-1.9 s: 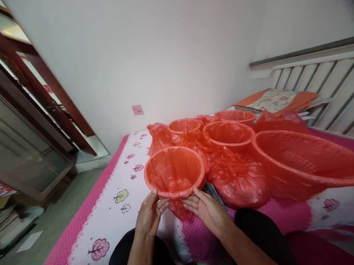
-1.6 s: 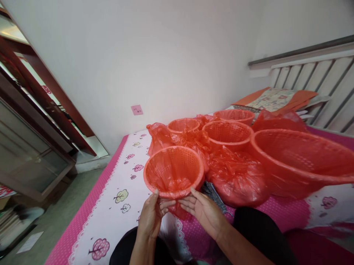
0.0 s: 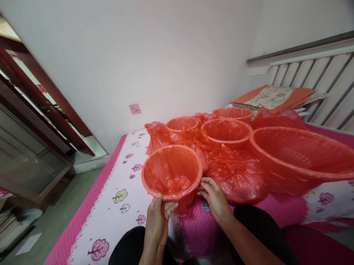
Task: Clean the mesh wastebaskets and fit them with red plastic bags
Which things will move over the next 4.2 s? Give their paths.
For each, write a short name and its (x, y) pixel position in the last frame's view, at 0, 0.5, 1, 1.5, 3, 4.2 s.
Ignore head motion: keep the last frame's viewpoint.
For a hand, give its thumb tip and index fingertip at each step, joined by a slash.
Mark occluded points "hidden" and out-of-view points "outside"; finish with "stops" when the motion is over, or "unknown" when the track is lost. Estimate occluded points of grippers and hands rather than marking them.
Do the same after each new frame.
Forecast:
left hand: (165, 191)/(166, 194) (165, 192)/(165, 195) (166, 191)/(167, 194) (168, 193)/(171, 196) (153, 195)/(154, 192) (165, 193)/(159, 194)
right hand: (198, 181)/(200, 181) (201, 170)/(202, 171) (193, 184)/(192, 184) (183, 195)/(181, 193) (179, 194)/(181, 191) (203, 184)/(201, 192)

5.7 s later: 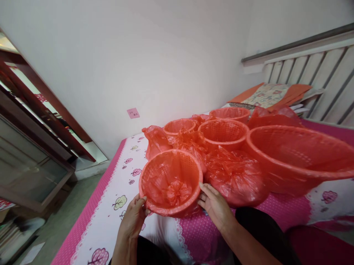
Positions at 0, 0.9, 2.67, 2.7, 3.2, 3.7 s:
red mesh wastebasket: (171, 184) (170, 183) (177, 205) (177, 206) (174, 207) (170, 198)
red plastic liner bag: (173, 188) (172, 188) (180, 202) (179, 203) (177, 203) (175, 199)
left hand: (150, 196)/(147, 201) (148, 195)/(149, 197) (141, 197)/(144, 202) stops
right hand: (199, 183)/(201, 189) (195, 191)/(186, 196) (191, 160)/(198, 168) (191, 161)/(197, 169) (202, 174)/(200, 175) (206, 183)/(205, 187)

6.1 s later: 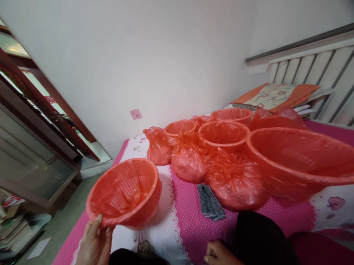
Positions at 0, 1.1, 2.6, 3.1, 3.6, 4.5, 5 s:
red mesh wastebasket: (126, 194) (155, 165) stops
red plastic liner bag: (129, 197) (155, 164) stops
left hand: (104, 216)/(100, 216) (139, 169)/(139, 171) outside unknown
right hand: (201, 258)/(209, 258) (204, 243)/(210, 246) outside unknown

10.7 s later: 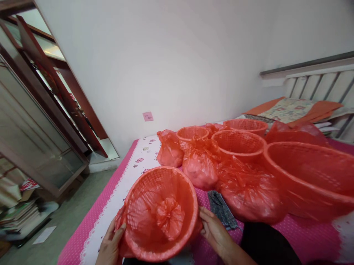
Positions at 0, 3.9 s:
red plastic liner bag: (165, 216) (157, 225)
left hand: (128, 219)/(127, 208) (133, 224)/(129, 214)
right hand: (195, 208)/(192, 209) (187, 258)/(180, 224)

